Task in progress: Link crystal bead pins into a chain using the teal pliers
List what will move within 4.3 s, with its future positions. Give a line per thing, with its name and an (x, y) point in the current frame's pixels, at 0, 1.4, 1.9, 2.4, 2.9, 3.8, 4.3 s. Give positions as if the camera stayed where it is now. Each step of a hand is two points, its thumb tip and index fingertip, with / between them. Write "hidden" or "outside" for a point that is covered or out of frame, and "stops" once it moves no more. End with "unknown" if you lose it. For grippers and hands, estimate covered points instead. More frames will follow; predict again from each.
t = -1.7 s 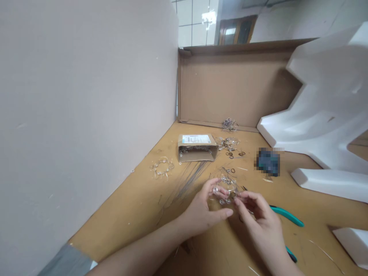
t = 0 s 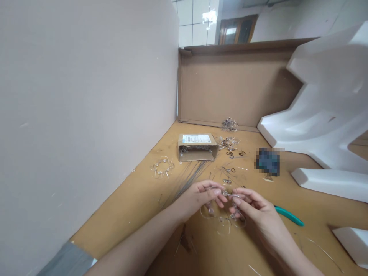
crystal bead and wire chain loop: (223, 207) (225, 197) (233, 203) (238, 205) (229, 204) (232, 217) (228, 212)
left hand: (222, 191)/(226, 193) (222, 192)/(217, 190) (218, 203)/(233, 204) (228, 234)/(222, 177) (236, 229)/(225, 180) (241, 252)/(223, 177) (238, 245)/(234, 187)
right hand: (236, 197)/(233, 192) (243, 191)/(237, 190) (247, 186)/(231, 188) (247, 191)/(245, 179) (245, 194)/(237, 181) (231, 255)/(242, 186) (234, 221)/(232, 184)

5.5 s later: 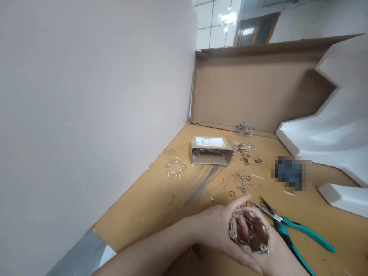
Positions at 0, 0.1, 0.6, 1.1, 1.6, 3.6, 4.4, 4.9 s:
crystal bead and wire chain loop: (250, 231) (249, 231) (246, 224) (239, 211) (236, 207) (243, 207) (248, 221) (248, 225)
left hand: outside/(247, 194) outside/(249, 198) outside/(246, 203) (243, 251)/(241, 200) (245, 235)/(238, 201) (229, 197)/(229, 191) (230, 212)/(235, 211) (230, 210)/(236, 209)

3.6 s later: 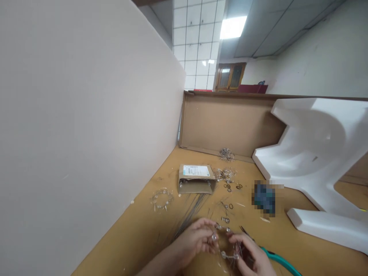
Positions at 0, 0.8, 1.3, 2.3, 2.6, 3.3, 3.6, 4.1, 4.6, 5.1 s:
crystal bead and wire chain loop: (226, 243) (230, 258) (230, 264) (223, 264) stops
left hand: (214, 232)/(215, 225) (216, 250)/(221, 248) (216, 247)/(221, 245) (212, 238)/(218, 240) (209, 240)/(214, 243) (206, 232)/(212, 232) (202, 218)/(203, 222) (196, 208)/(195, 212) (197, 211)/(197, 215) (200, 215)/(200, 217)
right hand: (236, 254)/(229, 244) (243, 259)/(231, 233) (249, 275)/(231, 230) outside/(222, 241) outside/(222, 239) (251, 251)/(250, 233) (261, 229)/(258, 226) (236, 198)/(236, 193) (233, 196)/(233, 190) (240, 202)/(240, 197)

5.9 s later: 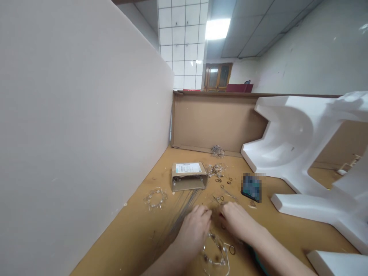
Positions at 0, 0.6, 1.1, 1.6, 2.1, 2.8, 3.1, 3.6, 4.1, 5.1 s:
teal-handled pliers: (257, 255) (257, 255) (257, 255) (257, 255) (257, 255) (257, 255) (244, 239) (252, 232) (224, 240) (222, 240)
thin metal wire pin: hidden (212, 224) (212, 232) (214, 229) (213, 234) (212, 226) (213, 226) (210, 228) (212, 240) (211, 242)
left hand: (207, 220)/(212, 219) (209, 223)/(210, 228) (212, 228)/(209, 231) (213, 227)/(209, 231) (212, 231)/(210, 235) (211, 226)/(206, 232) (212, 228)/(208, 233) (208, 226)/(206, 233) (209, 232)/(207, 238) (210, 232)/(207, 240)
right hand: (220, 217)/(221, 216) (214, 226)/(216, 231) (213, 233)/(214, 236) (216, 231)/(216, 233) (212, 235)/(214, 239) (243, 241)/(241, 231) (265, 267)/(258, 234) (273, 243)/(267, 228) (260, 233)/(247, 224) (261, 230)/(246, 226)

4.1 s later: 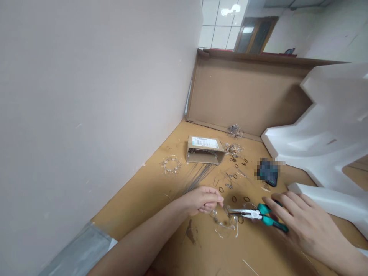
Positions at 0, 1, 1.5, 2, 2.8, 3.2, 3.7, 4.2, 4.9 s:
teal-handled pliers: (262, 215) (259, 215) hidden hidden (248, 211) (246, 212) (245, 213) (245, 212) hidden
thin metal wire pin: (225, 209) (225, 210) (228, 212) (224, 204) (217, 207) (217, 208) (216, 209) (216, 208) (217, 190)
left hand: (224, 202)/(220, 206) (225, 202)/(221, 207) (227, 205)/(223, 209) (222, 203)/(218, 207) (221, 202)/(215, 203) (221, 203)/(215, 205) (221, 203)/(215, 205) (220, 202)/(216, 206) (220, 192)/(216, 197)

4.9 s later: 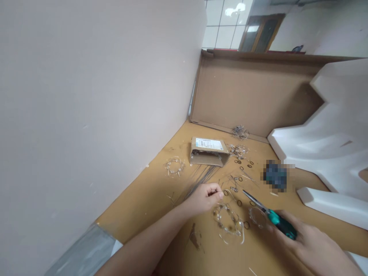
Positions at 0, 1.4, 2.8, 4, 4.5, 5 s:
crystal bead and wire chain loop: (228, 220) (228, 220) (228, 220) (237, 216) (236, 218) (235, 220)
thin metal wire pin: (222, 193) hidden (242, 205) (247, 208) (244, 209) (241, 212)
left hand: (225, 195)/(220, 201) (222, 198)/(220, 206) (221, 202)/(227, 204) (227, 212)/(229, 210) (235, 216)/(233, 214) (233, 218)/(235, 218)

